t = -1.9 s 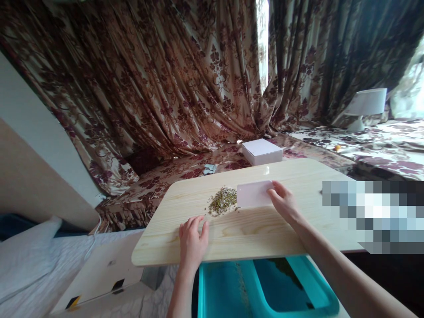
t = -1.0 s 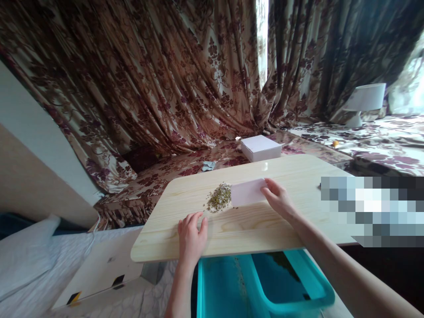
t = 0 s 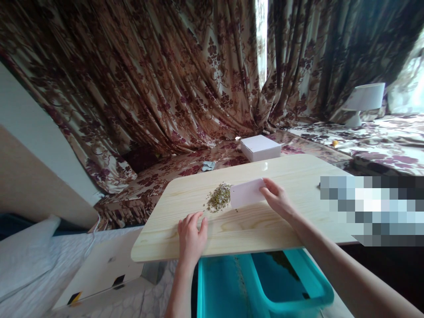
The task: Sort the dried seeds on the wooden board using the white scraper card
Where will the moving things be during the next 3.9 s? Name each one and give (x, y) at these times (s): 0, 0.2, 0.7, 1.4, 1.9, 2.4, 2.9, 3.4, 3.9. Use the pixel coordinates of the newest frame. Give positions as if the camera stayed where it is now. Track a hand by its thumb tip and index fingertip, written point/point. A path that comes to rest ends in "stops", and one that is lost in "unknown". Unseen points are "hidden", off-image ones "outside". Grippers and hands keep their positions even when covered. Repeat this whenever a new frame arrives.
white scraper card: (248, 193) (248, 194) (249, 193) (244, 196) (242, 201) (255, 217) (258, 193) (255, 189) (255, 189)
right hand: (260, 188)/(256, 185) (260, 188)/(255, 186) (261, 187)/(256, 184) (258, 190)/(253, 187) (255, 192)/(248, 190) (263, 197)/(254, 196) (270, 187)/(265, 184) (265, 184)/(261, 180) (265, 183)/(261, 179)

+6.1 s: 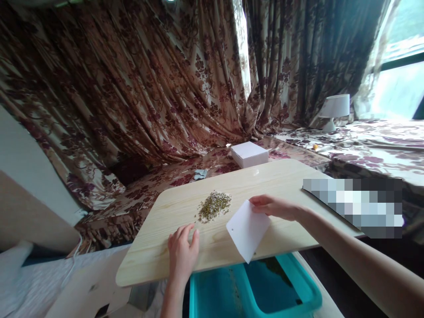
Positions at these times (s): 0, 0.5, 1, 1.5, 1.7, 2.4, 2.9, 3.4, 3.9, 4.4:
white scraper card: (248, 229) (254, 196) (246, 199) (244, 199) (243, 200) (242, 202) (244, 201) (228, 199) (226, 200) (238, 195)
pile of dried seeds: (215, 205) (215, 205) (215, 205) (215, 205) (215, 205) (211, 205) (212, 205) (205, 208) (205, 208) (210, 206)
right hand: (251, 212)/(250, 212) (263, 190)/(260, 188) (253, 193)/(254, 190) (252, 194)/(252, 191) (252, 195)/(252, 192) (251, 197)/(250, 193) (253, 195)/(252, 192) (237, 191)/(236, 190) (232, 191)/(231, 192) (243, 186)/(242, 187)

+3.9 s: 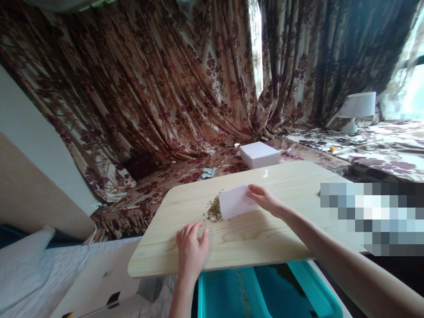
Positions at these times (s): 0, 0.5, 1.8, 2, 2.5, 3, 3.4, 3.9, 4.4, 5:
white scraper card: (237, 201) (249, 196) (238, 211) (242, 216) (255, 224) (272, 235) (263, 195) (252, 195) (250, 198) (250, 199)
pile of dried seeds: (215, 208) (221, 206) stops
right hand: (244, 192)/(242, 193) (255, 188)/(254, 188) (242, 200)/(242, 199) (246, 203)/(246, 202) (259, 208)/(259, 209) (276, 214)/(275, 217) (272, 189)/(270, 187) (262, 190)/(260, 187) (260, 192)/(258, 189) (260, 193)/(258, 191)

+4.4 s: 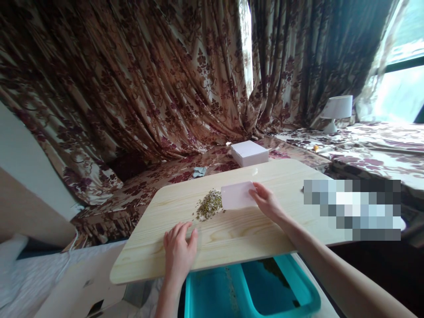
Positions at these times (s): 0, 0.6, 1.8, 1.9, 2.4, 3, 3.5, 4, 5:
white scraper card: (238, 196) (239, 196) (239, 199) (240, 198) (240, 199) (228, 198) (224, 198) (232, 203) (213, 245)
left hand: (194, 229)/(193, 225) (194, 230)/(192, 225) (193, 229)/(192, 224) (193, 229)/(192, 224) (193, 229)/(193, 224) (193, 229)/(193, 224) (193, 229)/(193, 224) (193, 228)/(193, 224) (156, 230)/(171, 223)
right hand: (248, 190)/(246, 187) (248, 191)/(246, 188) (249, 191)/(245, 188) (249, 190)/(246, 188) (249, 190)/(246, 188) (235, 189)/(235, 189) (232, 189)/(231, 188) (238, 192)/(238, 193) (215, 225)/(211, 223)

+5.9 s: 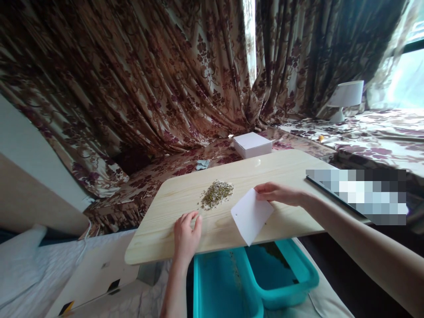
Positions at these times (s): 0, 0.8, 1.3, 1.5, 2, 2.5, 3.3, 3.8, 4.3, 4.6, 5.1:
white scraper card: (252, 215) (258, 218) (253, 183) (263, 193) (254, 201) (245, 183) (250, 185) stops
right hand: (256, 198)/(254, 200) (268, 205)/(268, 207) (264, 179)/(261, 177) (276, 190)/(275, 187) (267, 198)/(266, 194) (255, 180)/(252, 177) (259, 181)/(259, 179) stops

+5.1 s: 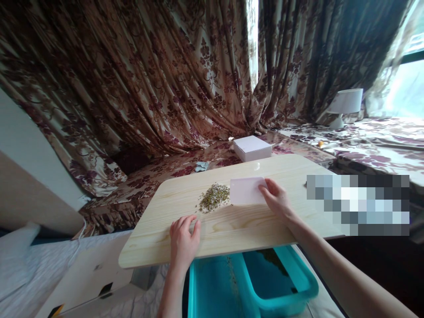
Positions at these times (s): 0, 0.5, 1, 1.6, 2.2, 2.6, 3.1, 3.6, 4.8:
white scraper card: (248, 191) (246, 191) (242, 191) (240, 193) (233, 191) (234, 190) (240, 190) (243, 190) (241, 209)
right hand: (258, 185)/(258, 184) (255, 185)/(256, 186) (251, 185)/(250, 184) (251, 186)/(248, 184) (241, 182)/(242, 183) (241, 181)/(242, 182) (248, 180)/(248, 181) (251, 181)/(249, 182) (246, 193)/(245, 194)

